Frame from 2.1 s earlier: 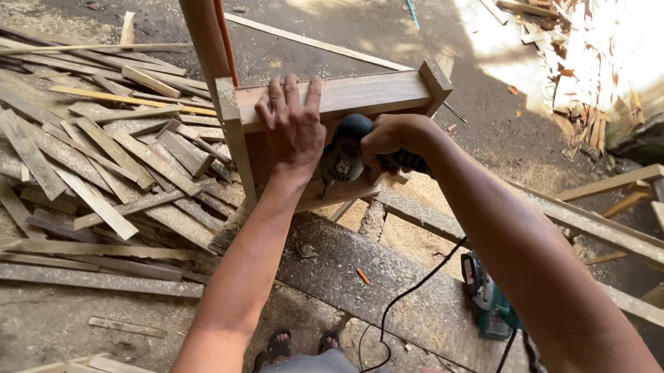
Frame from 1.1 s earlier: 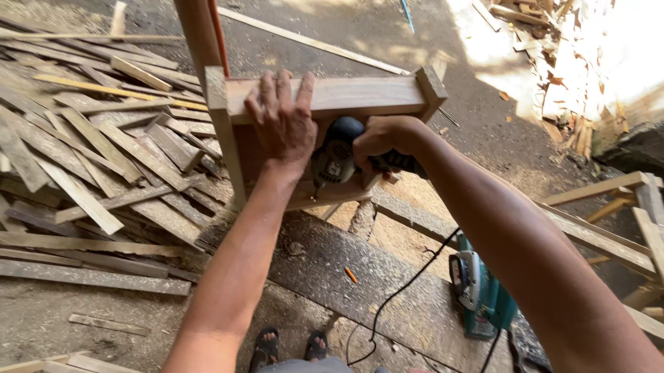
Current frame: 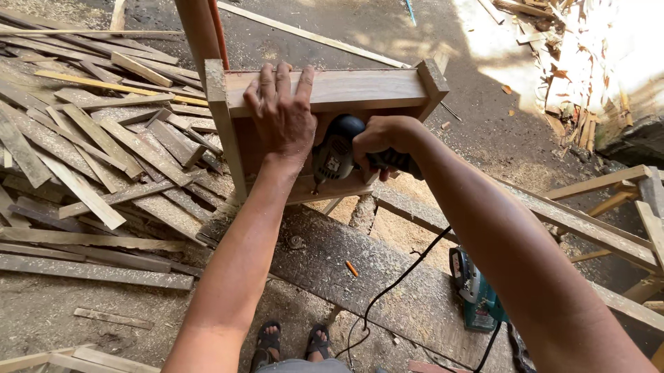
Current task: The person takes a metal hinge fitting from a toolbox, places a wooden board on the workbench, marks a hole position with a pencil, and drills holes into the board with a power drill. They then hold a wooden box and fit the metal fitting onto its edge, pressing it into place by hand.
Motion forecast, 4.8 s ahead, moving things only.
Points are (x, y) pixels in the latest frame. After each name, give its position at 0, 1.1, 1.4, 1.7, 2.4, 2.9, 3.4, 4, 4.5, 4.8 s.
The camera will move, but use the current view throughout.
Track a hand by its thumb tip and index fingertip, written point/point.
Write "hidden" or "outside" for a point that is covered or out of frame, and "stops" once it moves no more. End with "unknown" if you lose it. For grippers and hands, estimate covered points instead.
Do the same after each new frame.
green power drill: (340, 149) (371, 140) (403, 166) (401, 204) (423, 231) (435, 270) (434, 298) (412, 273) (416, 282) (416, 282)
wooden box with reddish plywood bottom: (320, 128) (321, 128) (328, 131) (330, 133) (324, 132) (304, 134) stops
left hand: (290, 85)/(305, 64) (295, 86)/(307, 63) (298, 99)/(313, 69) (316, 111)/(325, 81) (332, 130)/(337, 89) (427, 236)/(426, 244) (411, 263)/(431, 276) (334, 223)/(332, 211) (277, 207)/(277, 196) (293, 217)/(299, 214)
right hand: (368, 168)/(369, 167) (403, 160)/(392, 136) (436, 197)/(428, 177) (433, 245)/(426, 218) (438, 272)/(430, 246) (446, 315)/(453, 267) (419, 294)/(438, 290) (395, 262)/(428, 256) (321, 226)/(328, 215) (311, 215)/(313, 210)

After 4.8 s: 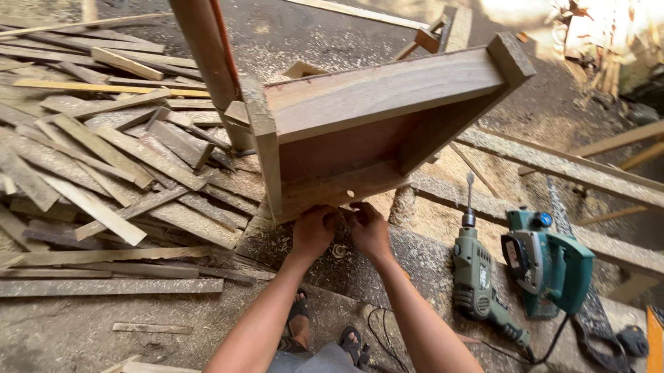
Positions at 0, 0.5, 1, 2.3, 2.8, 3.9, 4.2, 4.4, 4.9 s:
wooden box with reddish plywood bottom: (348, 135) (348, 135) (348, 135) (348, 135) (351, 136) (330, 176) (331, 178) (332, 179) (327, 171)
small metal fitting: (339, 250) (373, 253) (404, 256) (415, 267) (415, 267) (415, 267) (415, 267) (411, 264) (414, 231)
left hand: (332, 217)/(336, 213) (352, 261)/(349, 243) (400, 252)/(401, 246) (353, 213)/(352, 208) (280, 182)/(261, 161) (273, 189)/(256, 158) (354, 217)/(361, 206) (378, 235)/(383, 227) (329, 237)/(332, 224)
right hand: (350, 214)/(350, 207) (403, 245)/(400, 240) (408, 256)/(405, 248) (411, 185)/(412, 185) (427, 148)/(431, 155) (402, 187)/(412, 190) (437, 228)/(437, 235) (413, 260)/(416, 257) (421, 215)/(408, 213)

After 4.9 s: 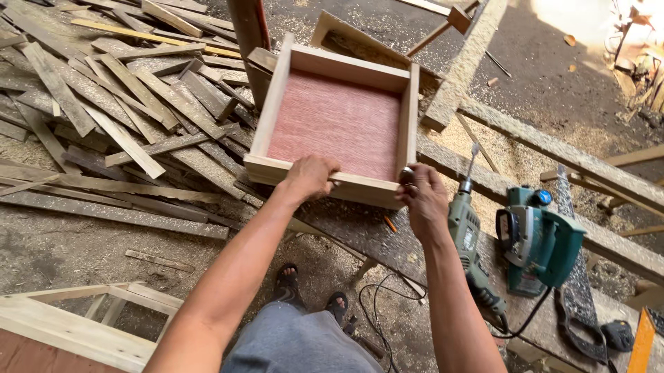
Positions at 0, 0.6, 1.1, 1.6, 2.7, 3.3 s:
small metal fitting: (407, 176) (348, 168) (342, 171) stops
left hand: (329, 185)/(335, 174) (337, 171)/(342, 154) (337, 193)/(341, 170) (325, 190)/(335, 174) (329, 178)/(334, 173) (326, 184)/(326, 181)
right hand: (419, 168)/(407, 167) (362, 168)/(348, 157) (355, 173)/(346, 169) (359, 175)/(347, 169) (355, 191)/(354, 182) (341, 193)/(354, 185)

